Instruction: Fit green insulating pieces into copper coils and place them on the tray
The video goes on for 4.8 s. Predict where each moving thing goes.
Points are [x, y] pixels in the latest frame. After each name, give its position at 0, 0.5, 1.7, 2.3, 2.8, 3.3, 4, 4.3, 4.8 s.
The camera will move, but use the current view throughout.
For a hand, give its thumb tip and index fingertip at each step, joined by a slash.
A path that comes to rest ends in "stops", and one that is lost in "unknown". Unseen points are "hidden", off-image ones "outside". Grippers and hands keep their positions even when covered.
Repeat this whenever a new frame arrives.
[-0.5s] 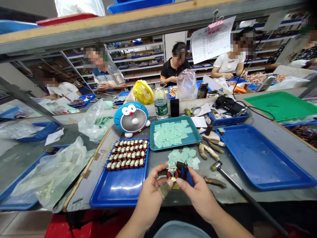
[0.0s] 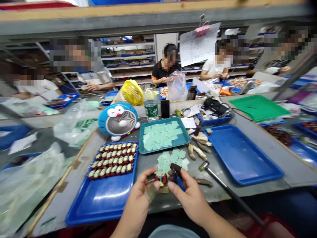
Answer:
copper coil with green insulating plate: [161, 179] [163, 182] [162, 172] [164, 171] [164, 166] [161, 156] [160, 146] [161, 146] [163, 150]
blue-handled pliers: [177, 178] [208, 157] stops
left hand: [160, 181]/[157, 169] [166, 182]/[160, 168] [161, 176]/[159, 164] [163, 175]/[158, 161] [164, 173]/[160, 159] [158, 158]/[158, 150] [157, 150]/[158, 140] [158, 151]/[158, 141] [156, 149]/[161, 144]
right hand: [173, 179]/[171, 169] [191, 163]/[191, 157] [166, 178]/[169, 170] [171, 168]/[167, 158] [171, 165]/[166, 154] [164, 160]/[168, 149] [161, 152]/[169, 140] [161, 152]/[169, 143] [163, 156]/[166, 145]

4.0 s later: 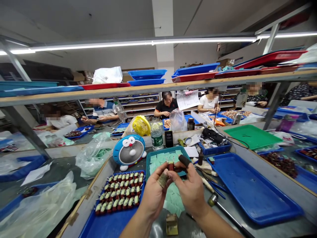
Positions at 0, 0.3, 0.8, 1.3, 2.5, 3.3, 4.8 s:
copper coil with green insulating plate: [170, 167] [171, 168] [173, 171] [170, 175] [159, 184] [162, 205] [175, 231]
pliers with brown taped handles: hidden hidden hidden hidden [200, 220] [198, 206] [205, 229]
left hand: [168, 170]/[168, 163] [169, 171]/[168, 165] [167, 169]/[171, 166] [164, 171]/[167, 164] [159, 181]/[159, 176] [169, 207]/[167, 195] outside/[182, 226]
right hand: [172, 171]/[176, 162] [171, 172]/[176, 165] [172, 176]/[175, 167] [171, 183]/[173, 170] [198, 226]/[198, 214] [198, 217]/[201, 220] [211, 225]/[210, 227]

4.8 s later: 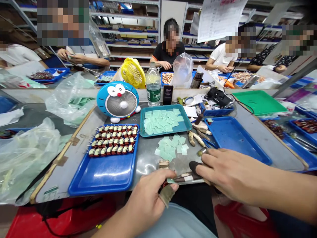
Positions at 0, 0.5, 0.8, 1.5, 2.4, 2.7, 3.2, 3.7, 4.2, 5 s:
copper coil with green insulating plate: [168, 181] [163, 172] [160, 161] [161, 163] [167, 177] [163, 171] [165, 175] [167, 182] [166, 191] [167, 166]
pliers with brown taped handles: [194, 177] [188, 169] [188, 160] [190, 168] [192, 177] [189, 172] [186, 168] [189, 171] [193, 181] [201, 166]
left hand: [173, 187]/[177, 178] [170, 176]/[169, 169] [165, 164]/[163, 156] [167, 173]/[161, 155] [174, 189]/[173, 168] [173, 184]/[164, 165] [169, 184]/[167, 174] [174, 193]/[172, 185] [175, 207]/[172, 194] [174, 168]/[164, 144]
right hand: [205, 177]/[205, 179] [201, 170]/[199, 172] [180, 167]/[179, 161] [190, 174]/[188, 174] [202, 175]/[198, 177] [200, 176]/[197, 180] [198, 174]/[196, 179] [203, 172]/[202, 175] [206, 189]/[206, 187] [173, 180]/[173, 160]

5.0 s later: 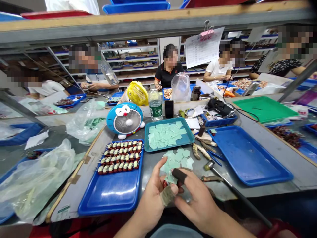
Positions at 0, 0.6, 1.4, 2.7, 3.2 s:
copper coil with green insulating plate: [169, 181] [165, 174] [168, 175] stops
left hand: [175, 184]/[167, 159] [161, 172]/[166, 161] [168, 180]/[167, 168] [173, 188]/[170, 173] [173, 184]/[171, 172]
right hand: [176, 196]/[174, 175] [165, 184]/[170, 170] [171, 178]/[170, 176] [182, 183]/[178, 172] [174, 183]/[173, 173]

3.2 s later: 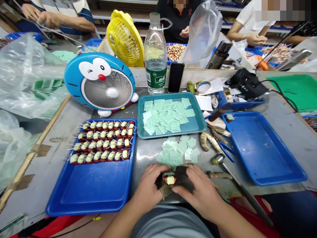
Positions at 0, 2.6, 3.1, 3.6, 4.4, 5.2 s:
copper coil with green insulating plate: [170, 180] [235, 122] stops
long-handled hammer: [243, 190] hidden hidden [282, 235] stops
copper coil with cream core: hidden [123, 162] [104, 162] [179, 216] [173, 216] [178, 208]
left hand: [173, 185]/[171, 170] [129, 168]/[127, 162] [110, 165]/[111, 158] outside/[170, 182] [183, 234]/[177, 197] [175, 218]/[178, 190]

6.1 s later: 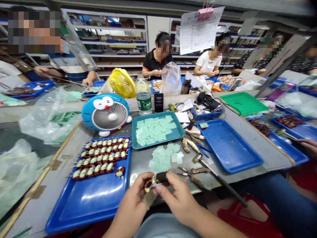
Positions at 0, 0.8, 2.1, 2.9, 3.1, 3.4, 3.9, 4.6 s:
pliers with brown taped handles: [195, 175] [201, 169] [165, 181] [163, 178] [161, 178] [161, 181] [159, 184] [163, 190]
copper coil with cream core: [151, 185] [150, 184] [145, 190] [142, 188] [142, 188] [144, 188] [142, 191] [144, 199]
left hand: [156, 190]/[154, 177] [155, 189]/[152, 176] [145, 197]/[152, 189] [135, 186]/[149, 191] [135, 184]/[148, 192] [138, 185]/[153, 188] [135, 190]/[152, 187] [139, 196]/[156, 197]
right hand: [161, 187]/[158, 185] [203, 171]/[198, 168] [177, 184]/[178, 186] [173, 180]/[176, 181] [171, 182]/[174, 183] [171, 185]/[176, 185] [170, 186]/[172, 186] [179, 188]/[172, 190]

